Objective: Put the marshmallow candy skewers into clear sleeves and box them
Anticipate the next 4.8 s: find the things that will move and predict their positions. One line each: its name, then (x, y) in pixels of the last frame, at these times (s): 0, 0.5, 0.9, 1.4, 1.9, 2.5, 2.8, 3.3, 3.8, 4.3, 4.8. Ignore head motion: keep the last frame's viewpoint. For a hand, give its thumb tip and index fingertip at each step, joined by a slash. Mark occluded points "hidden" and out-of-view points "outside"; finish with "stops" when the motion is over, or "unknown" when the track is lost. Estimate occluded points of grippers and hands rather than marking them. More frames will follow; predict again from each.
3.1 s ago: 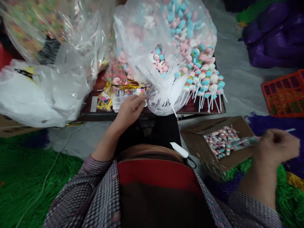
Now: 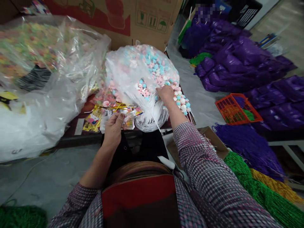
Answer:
clear printed sleeve: (123, 118) (117, 118) (120, 118) (127, 120) (133, 125) (131, 119) (126, 116) (124, 115) (128, 114) (127, 113) (135, 107)
marshmallow candy skewer: hidden (161, 86) (153, 113) (151, 121) (144, 127) (141, 122) (137, 122) (134, 121) (130, 116) (127, 114) (135, 108)
left hand: (124, 113)/(123, 116) (111, 107)/(112, 119) (114, 111)/(113, 119) (120, 117)/(121, 120) (115, 109)/(129, 112) (131, 111)/(133, 113) (139, 122)/(137, 125) (127, 106)/(136, 113) (140, 115)/(139, 121) (138, 113)/(139, 113) (144, 122)/(140, 128)

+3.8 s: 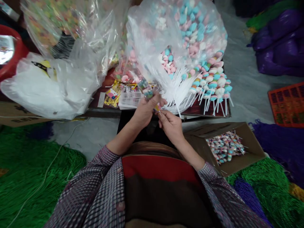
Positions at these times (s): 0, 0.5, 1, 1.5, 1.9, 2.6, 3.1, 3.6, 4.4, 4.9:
clear printed sleeve: (146, 91) (145, 89) (155, 84) (151, 83) (148, 83) (177, 96) (128, 81) (113, 82) (119, 80) (136, 80)
marshmallow candy skewer: (149, 94) (145, 90) (156, 85) (152, 84) (149, 84) (177, 96) (128, 81) (114, 83) (120, 81) (136, 81)
gold twist tie: hidden hidden hidden hidden hidden hidden hidden (139, 82) (141, 75) (135, 93)
left hand: (160, 93)/(158, 101) (158, 90)/(159, 91) (164, 103)/(158, 109) unknown
right hand: (158, 113)/(155, 115) (156, 111)/(154, 118) (164, 108)/(163, 99) (162, 109)/(156, 100) (156, 111)/(152, 114) (163, 99)/(162, 94) (137, 85)/(136, 85) (140, 83)/(139, 86) (139, 77)/(139, 80) (135, 96)/(136, 100)

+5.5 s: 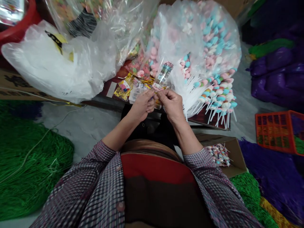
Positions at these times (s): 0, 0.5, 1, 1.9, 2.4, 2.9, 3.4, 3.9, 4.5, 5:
clear printed sleeve: (162, 76) (172, 82) (163, 76) (159, 115) (174, 109) (237, 164) hidden hidden hidden hidden
marshmallow candy skewer: (161, 77) (171, 83) (162, 77) (159, 115) (175, 111) (239, 163) hidden hidden hidden hidden
gold twist tie: (156, 91) (160, 99) (156, 93) (166, 98) (179, 108) (252, 155) hidden hidden hidden hidden
clear printed sleeve: hidden hidden hidden hidden hidden (152, 96) (153, 93) (150, 76) (148, 61) (156, 81)
left hand: (154, 86)/(154, 97) (158, 94)/(156, 106) unknown
right hand: (156, 90)/(156, 96) (160, 97)/(156, 99) (158, 92)/(158, 96) (167, 97)/(165, 100) (181, 111)/(180, 113) (247, 155)/(249, 161) (227, 133)/(224, 129) (162, 111)/(158, 107) (154, 102)/(150, 101) (171, 85)/(166, 82)

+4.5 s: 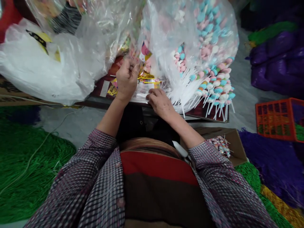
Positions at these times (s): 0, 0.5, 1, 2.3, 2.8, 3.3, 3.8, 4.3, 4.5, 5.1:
clear printed sleeve: (139, 56) (149, 76) (160, 90) (168, 90) (151, 84) (149, 79) (142, 80) (149, 85) (150, 89) (155, 97)
marshmallow candy skewer: hidden hidden hidden hidden (217, 69) (230, 61) (198, 78) (187, 90) (201, 88) (157, 85)
left hand: (138, 64)/(136, 70) (146, 83)/(142, 85) (160, 91)/(157, 86) (164, 89)/(157, 95) (154, 77)/(147, 90) (149, 73)/(142, 85) (133, 67)/(133, 84) (142, 74)/(139, 87) (145, 77)/(141, 90) (155, 83)/(149, 94)
right hand: (150, 98)/(145, 98) (164, 80)/(160, 77) (174, 88)/(173, 93) (179, 88)/(177, 102) (207, 72)/(209, 74) (220, 55)/(219, 58) (207, 95)/(203, 96) (207, 100)/(202, 101) (212, 100)/(209, 100) (175, 97)/(171, 101)

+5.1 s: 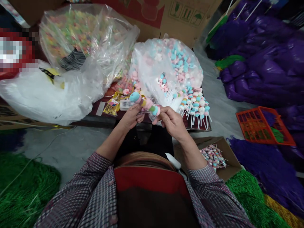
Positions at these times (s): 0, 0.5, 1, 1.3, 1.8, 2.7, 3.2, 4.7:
clear printed sleeve: (145, 114) (143, 107) (147, 109) (149, 110) (152, 113) (141, 98) (144, 95) (152, 97)
marshmallow candy skewer: (145, 104) (176, 108) (169, 115) (166, 113) (162, 116) (150, 108) (147, 101) (152, 99)
left hand: (144, 103)/(140, 111) (140, 98)/(134, 110) (143, 99)/(138, 110) (144, 104)/(139, 111) (148, 104)/(140, 113) (148, 94)/(150, 96) (157, 104)/(157, 107) (160, 119)/(154, 124)
right hand: (159, 113)/(158, 116) (184, 116)/(181, 118) (182, 120)/(180, 121) (181, 122)/(179, 121) (178, 122)/(175, 122) (162, 123)/(159, 123) (158, 121)/(154, 121) (156, 122)/(150, 114)

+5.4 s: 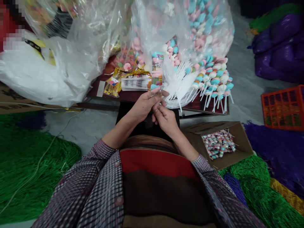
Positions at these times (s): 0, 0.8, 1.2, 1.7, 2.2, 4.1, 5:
clear printed sleeve: (157, 73) (177, 86) (155, 80) (112, 67) (113, 67) (149, 69) (156, 69)
marshmallow candy skewer: (157, 75) (176, 87) (154, 80) (112, 68) (113, 68) (149, 70) (156, 70)
gold twist tie: hidden hidden hidden (141, 71) (142, 71) (144, 86) (149, 85)
left hand: (163, 91)/(166, 94) (168, 99)/(163, 105) (147, 89)/(147, 98) (120, 78)/(123, 86) (120, 78)/(123, 85) unknown
right hand: (153, 108)/(152, 117) (167, 88)/(163, 82) (151, 81)/(150, 77) (144, 71)/(143, 72) (146, 69)/(145, 71) (145, 87)/(147, 92) (149, 85)/(151, 92)

